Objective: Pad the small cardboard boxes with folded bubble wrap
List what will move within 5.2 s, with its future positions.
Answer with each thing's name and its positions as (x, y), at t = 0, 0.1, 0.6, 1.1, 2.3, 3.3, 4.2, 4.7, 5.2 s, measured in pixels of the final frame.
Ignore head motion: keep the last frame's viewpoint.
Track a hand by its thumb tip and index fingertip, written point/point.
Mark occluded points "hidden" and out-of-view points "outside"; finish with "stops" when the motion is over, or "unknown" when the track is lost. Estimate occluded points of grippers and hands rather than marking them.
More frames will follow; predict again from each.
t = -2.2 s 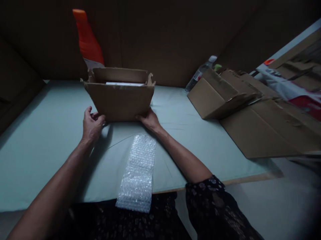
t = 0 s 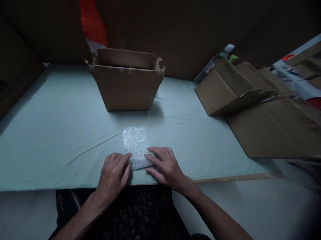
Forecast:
small cardboard box with white carton: (127, 83) (127, 83) (127, 83) (127, 83) (114, 123) (114, 121) (150, 122) (112, 131) (211, 137)
bubble wrap sheet: (136, 148) (137, 148) (136, 147) (136, 157) (112, 103) (80, 118) (116, 115) (90, 119) (188, 109)
left hand: (129, 163)/(133, 155) (129, 164)/(133, 155) (128, 153)/(126, 144) (131, 160)/(124, 146) (83, 155)/(88, 151) (86, 142)/(71, 130) (120, 140)/(114, 130) (96, 153)/(92, 142) (184, 137)/(180, 125)
right hand: (147, 166)/(144, 155) (145, 165)/(141, 157) (144, 160)/(139, 152) (141, 167)/(141, 147) (127, 102)/(121, 86) (81, 113)/(69, 111) (167, 138)/(172, 126) (151, 162)/(162, 119) unknown

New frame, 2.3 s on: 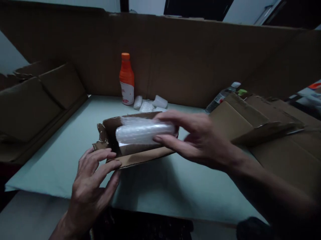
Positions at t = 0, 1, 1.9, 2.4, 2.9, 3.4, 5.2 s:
small cardboard box with white carton: (138, 145) (136, 143) (165, 147) (132, 151) (227, 168) (309, 176) (291, 166)
bubble wrap sheet: (143, 132) (111, 139) (136, 137) (117, 139) (205, 138) hidden hidden
small cardboard box with blue and white snack packets: (25, 110) (25, 110) (25, 110) hidden hidden hidden (138, 142)
left hand: (114, 169)/(120, 165) (113, 159)/(103, 147) (138, 160)/(133, 151) (116, 170)/(113, 159) (199, 165)/(194, 152) (206, 184)/(207, 167) (107, 166)/(109, 163)
right hand: (156, 134)/(153, 124) (116, 135)/(109, 134) (181, 164)/(186, 152) (165, 188)/(176, 145) unknown

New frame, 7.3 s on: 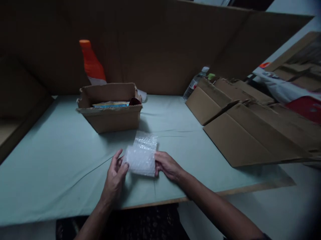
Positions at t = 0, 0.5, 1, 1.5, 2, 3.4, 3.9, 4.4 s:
bubble wrap sheet: (142, 157) (136, 154) (141, 164) (139, 169) (140, 173) (139, 168) (139, 171) (136, 177)
left hand: (126, 161)/(121, 150) (121, 178)/(129, 170) (126, 183)/(130, 169) (129, 206)/(125, 165) (128, 184)/(130, 166) (134, 179)/(133, 165) (129, 168)/(128, 159) (129, 176)/(119, 160)
right hand: (150, 152)/(151, 162) (144, 144)/(146, 149) (145, 156)/(142, 152) (142, 202)/(141, 202) (149, 187)/(147, 177) (147, 187)/(142, 178) (144, 184)/(140, 174) (141, 184)/(139, 166)

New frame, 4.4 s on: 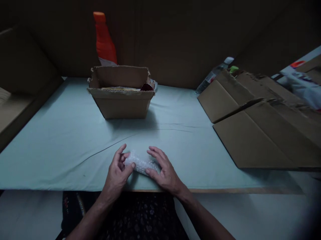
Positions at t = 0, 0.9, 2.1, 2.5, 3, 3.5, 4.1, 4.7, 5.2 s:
small cardboard box with blue and white snack packets: (122, 95) (122, 107) (127, 136) (160, 115) (137, 132) (190, 117) (210, 101) (211, 97) (211, 97)
bubble wrap sheet: (140, 164) (182, 148) (132, 132) (160, 117) (143, 130) (199, 114) hidden hidden hidden
left hand: (135, 161)/(125, 146) (110, 120)/(115, 121) (104, 157)/(94, 147) (131, 135)/(123, 125) (110, 147)/(106, 145) (177, 116)/(170, 109) (201, 113)/(197, 102) (172, 154)/(178, 148) (20, 66)/outside
right hand: (145, 170)/(145, 154) (184, 153)/(183, 144) (160, 153)/(158, 137) (175, 138)/(177, 135) (163, 149)/(161, 138) (207, 142)/(209, 132) (205, 129)/(210, 118) (190, 133)/(188, 126) (153, 148)/(149, 135)

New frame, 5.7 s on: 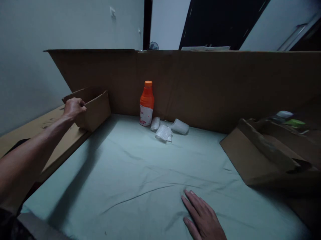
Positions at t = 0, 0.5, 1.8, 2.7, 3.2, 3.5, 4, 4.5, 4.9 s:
small cardboard box with red snack packets: (91, 110) (135, 165) (145, 157) (146, 149) (146, 149) (146, 149) (150, 149) (160, 138) (160, 138)
bubble wrap sheet: (180, 127) (180, 127) (178, 123) (186, 194) (187, 202) (156, 225) (155, 224) (155, 224) (152, 232)
left hand: (87, 105)/(86, 107) (97, 185)/(97, 179) (125, 172)/(121, 175) (133, 197)/(129, 180) (167, 197)/(161, 176) (137, 192)/(133, 176) (131, 161)/(127, 153) (129, 185)/(132, 175) (139, 208)/(145, 198)
right hand: (186, 215)/(181, 195) (187, 217)/(183, 197) (177, 131)/(174, 125) (201, 213)/(201, 194) (217, 218)/(212, 213) outside (172, 177)/(171, 162) outside/(179, 210) outside

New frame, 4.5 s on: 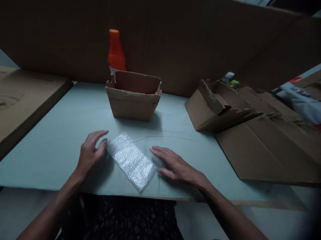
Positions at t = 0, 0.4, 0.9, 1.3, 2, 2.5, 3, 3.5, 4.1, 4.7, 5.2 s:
small cardboard box with red snack packets: (133, 98) (133, 98) (133, 98) (133, 98) (133, 98) (133, 98) (135, 97) (135, 95) (129, 99) (134, 133) (133, 129)
bubble wrap sheet: (132, 161) (130, 166) (129, 160) (128, 160) (123, 168) (135, 163) (148, 78) hidden hidden (139, 141) (144, 140)
left hand: (107, 139)/(109, 132) (119, 155)/(124, 148) (121, 173)/(122, 162) (118, 182)/(125, 172) (116, 169)/(108, 156) (128, 161)/(125, 146) (121, 101)/(124, 102) (121, 103)/(125, 102) (118, 106)/(113, 98) (112, 140)/(105, 138) (120, 140)/(116, 137)
right hand: (158, 166)/(149, 148) (141, 186)/(134, 182) (138, 171)/(134, 163) (133, 177)/(128, 173) (129, 172)/(125, 165) (140, 165)/(135, 162) (152, 81)/(149, 77) (137, 101)/(137, 104) (153, 112)/(153, 102) (161, 156)/(165, 138) (162, 158)/(179, 126)

